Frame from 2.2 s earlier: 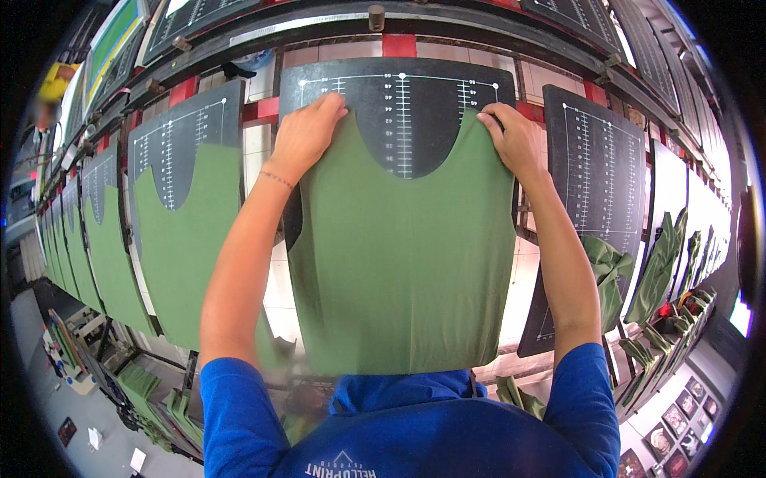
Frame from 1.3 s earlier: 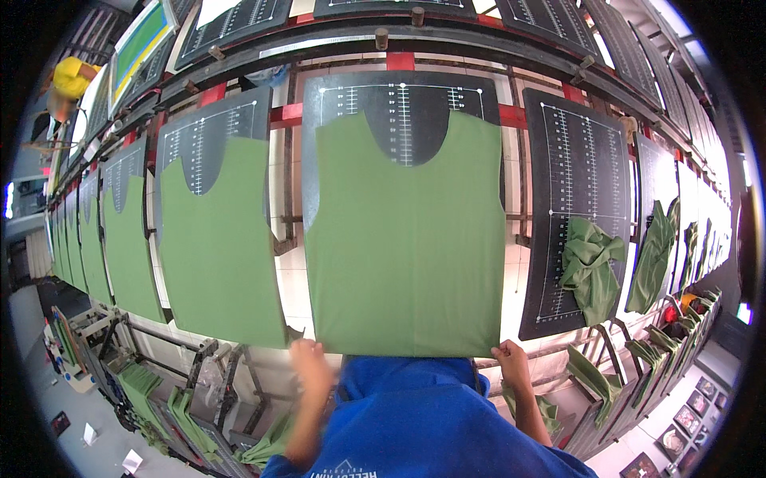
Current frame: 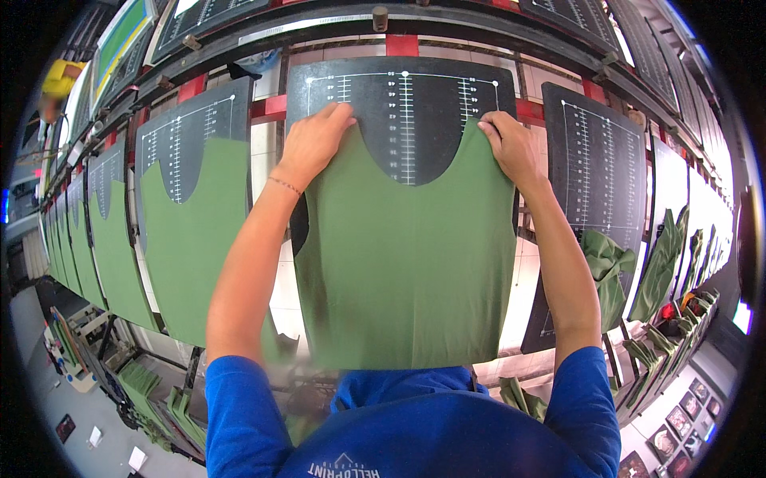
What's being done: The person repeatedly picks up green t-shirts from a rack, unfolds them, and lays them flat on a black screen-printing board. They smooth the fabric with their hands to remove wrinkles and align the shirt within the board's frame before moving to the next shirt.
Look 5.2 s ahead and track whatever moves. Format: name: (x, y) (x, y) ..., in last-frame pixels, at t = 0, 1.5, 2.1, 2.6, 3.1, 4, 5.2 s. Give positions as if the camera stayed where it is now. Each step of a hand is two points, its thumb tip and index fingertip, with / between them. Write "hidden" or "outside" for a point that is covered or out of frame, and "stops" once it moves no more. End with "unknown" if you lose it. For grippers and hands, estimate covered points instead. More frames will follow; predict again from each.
green t-shirt: (407, 265) (407, 269) (401, 275) (402, 263) (426, 271) stops
green t-shirt: (608, 272) (608, 272) (608, 272) (608, 272) (608, 272) (600, 274) (737, 284)
left hand: (351, 122)/(342, 117) (315, 266)/(298, 262) (294, 257)/(289, 248) (356, 331)/(337, 314) (366, 169)/(336, 139) (590, 311)/(598, 300) unknown
right hand: (483, 124)/(485, 120) (394, 354)/(374, 315) (332, 218)/(333, 162) (421, 280)/(408, 231) (434, 380)/(420, 358) (606, 299)/(617, 289) unknown

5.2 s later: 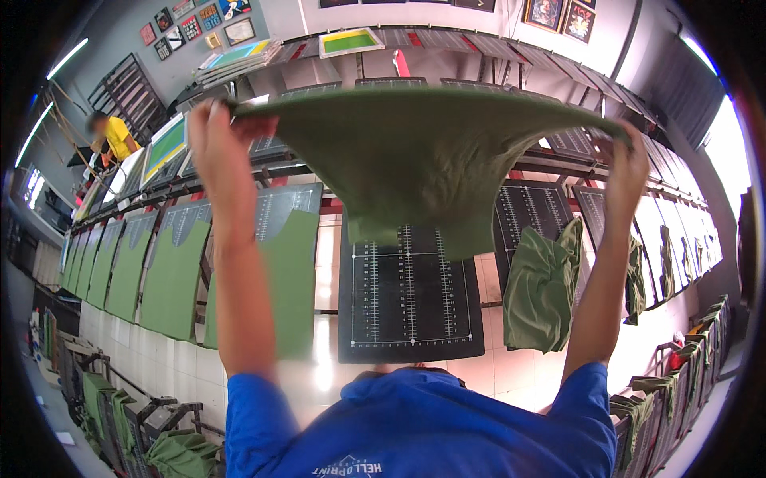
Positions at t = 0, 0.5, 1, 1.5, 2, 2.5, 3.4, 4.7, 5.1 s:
green t-shirt: (419, 161) (401, 263) (382, 251) (441, 209) (413, 285) (406, 309) (408, 294) (410, 281) (408, 282)
left hand: (214, 107)/(226, 104) (333, 344)/(322, 334) (421, 305)/(416, 301) (349, 264)/(350, 253) (345, 349)/(340, 340) (336, 376)/(331, 378) (374, 232)/(375, 227) (369, 214)/(362, 213) (369, 213)/(361, 212)
right hand: (611, 136)/(605, 123) (488, 356)/(488, 337) (381, 223)/(377, 230) (564, 230)/(558, 222) (488, 341)/(486, 340) (484, 381)/(481, 382) (445, 228)/(446, 223) (443, 208)/(444, 206) (442, 207)/(444, 206)

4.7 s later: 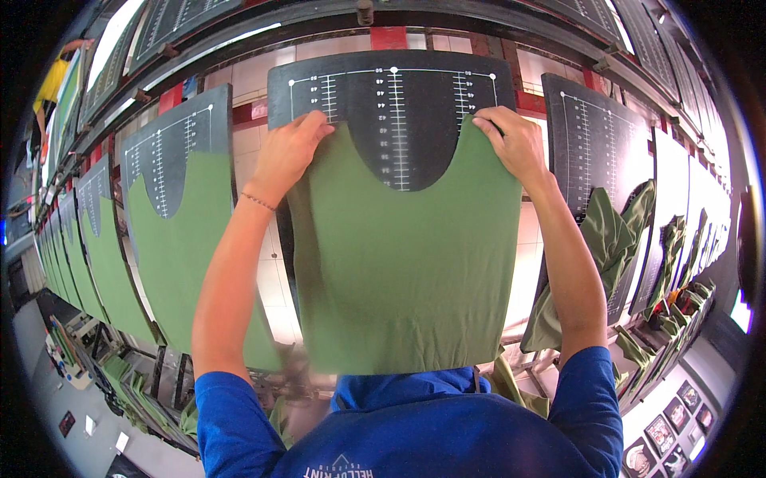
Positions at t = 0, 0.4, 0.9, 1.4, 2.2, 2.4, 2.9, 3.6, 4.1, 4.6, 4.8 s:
left hand: (330, 129)/(316, 129) (328, 126)/(314, 126) (283, 150)/(260, 149) (302, 272)/(289, 265) (308, 346)/(305, 345) (302, 350)/(300, 348) (298, 350)/(296, 349) (286, 162)/(275, 156) (306, 149)/(292, 143) (269, 166)/(261, 151) (360, 262)/(334, 236)
right hand: (477, 121)/(479, 116) (477, 118)/(479, 114) (536, 136)/(548, 129) (508, 281)/(501, 281) (503, 341)/(500, 341) (504, 343)/(501, 344) (501, 341)/(497, 343) (401, 261)/(409, 217) (336, 220)/(318, 166) (325, 371)/(298, 339) (411, 307)/(392, 261)

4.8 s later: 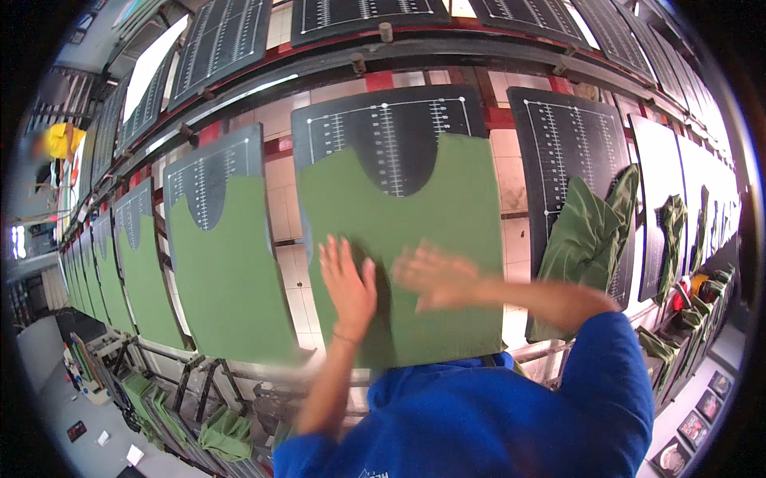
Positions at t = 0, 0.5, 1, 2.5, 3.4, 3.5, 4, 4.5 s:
green t-shirt: (586, 245) (586, 245) (586, 245) (611, 177) (573, 215) (560, 224) (553, 223) (542, 239)
left hand: (368, 264)/(346, 242) (341, 335)/(315, 323) (497, 345)/(499, 320) (619, 187)/(608, 184) (546, 324)/(532, 318) (530, 332)/(519, 324) (494, 334)/(491, 338) (484, 361)/(477, 364)
right hand: (417, 305)/(397, 265) (447, 358)/(434, 329) (533, 321)/(533, 312) (717, 141)/(706, 129) (636, 266)/(635, 268) (615, 287)/(615, 288) (614, 297)/(613, 299) (602, 320)/(601, 322)

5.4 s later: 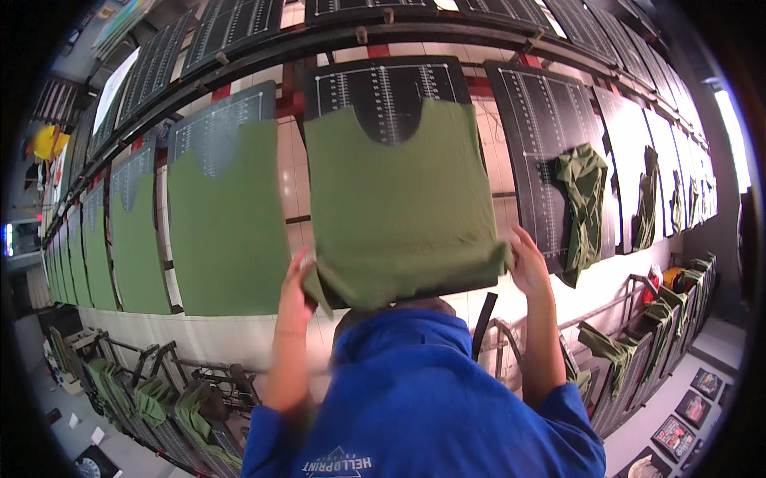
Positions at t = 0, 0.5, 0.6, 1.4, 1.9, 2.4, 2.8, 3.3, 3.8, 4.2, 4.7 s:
left hand: (305, 261)/(308, 249) (317, 230)/(305, 217) (323, 215)/(313, 200) (310, 193)/(308, 193) (306, 196)/(310, 190) (306, 190)/(311, 182) (302, 288)/(308, 284) (326, 320)/(327, 316) (334, 270)/(329, 265) (346, 119)/(345, 106) (339, 116)/(333, 116)
right hand: (513, 246)/(509, 230) (478, 211)/(491, 190) (474, 209)/(482, 198) (495, 189)/(492, 184) (503, 190)/(496, 189) (496, 197)/(497, 192) (505, 283)/(500, 282) (492, 295)/(486, 297) (500, 240)/(504, 229) (443, 117)/(443, 102) (447, 103)/(449, 101)

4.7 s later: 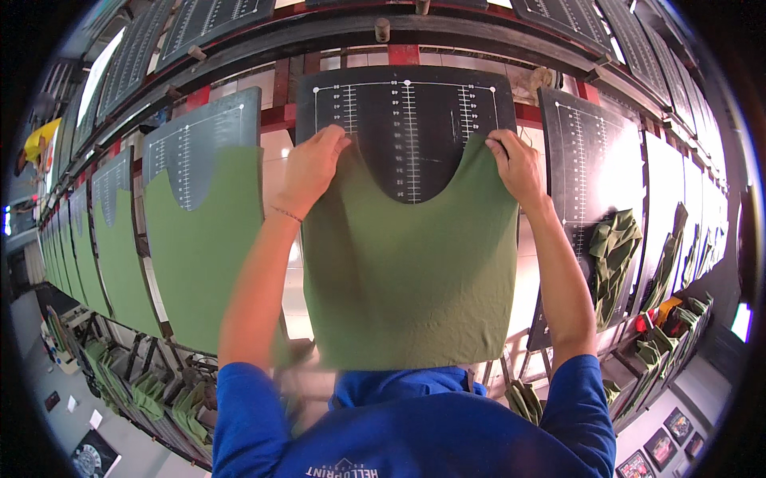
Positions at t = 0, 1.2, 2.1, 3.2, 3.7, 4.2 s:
green t-shirt: (410, 272) (410, 262) (410, 255) (409, 259) (409, 256) (405, 250)
left hand: (345, 142)/(337, 141) (318, 164)/(300, 142) (318, 338)/(314, 337) (328, 156)/(320, 148) (291, 201)/(284, 194) (318, 355)/(312, 348)
right hand: (490, 142)/(492, 138) (519, 162)/(536, 143) (508, 332)/(515, 324) (346, 193)/(334, 142) (365, 368)/(339, 336) (447, 333)/(441, 291)

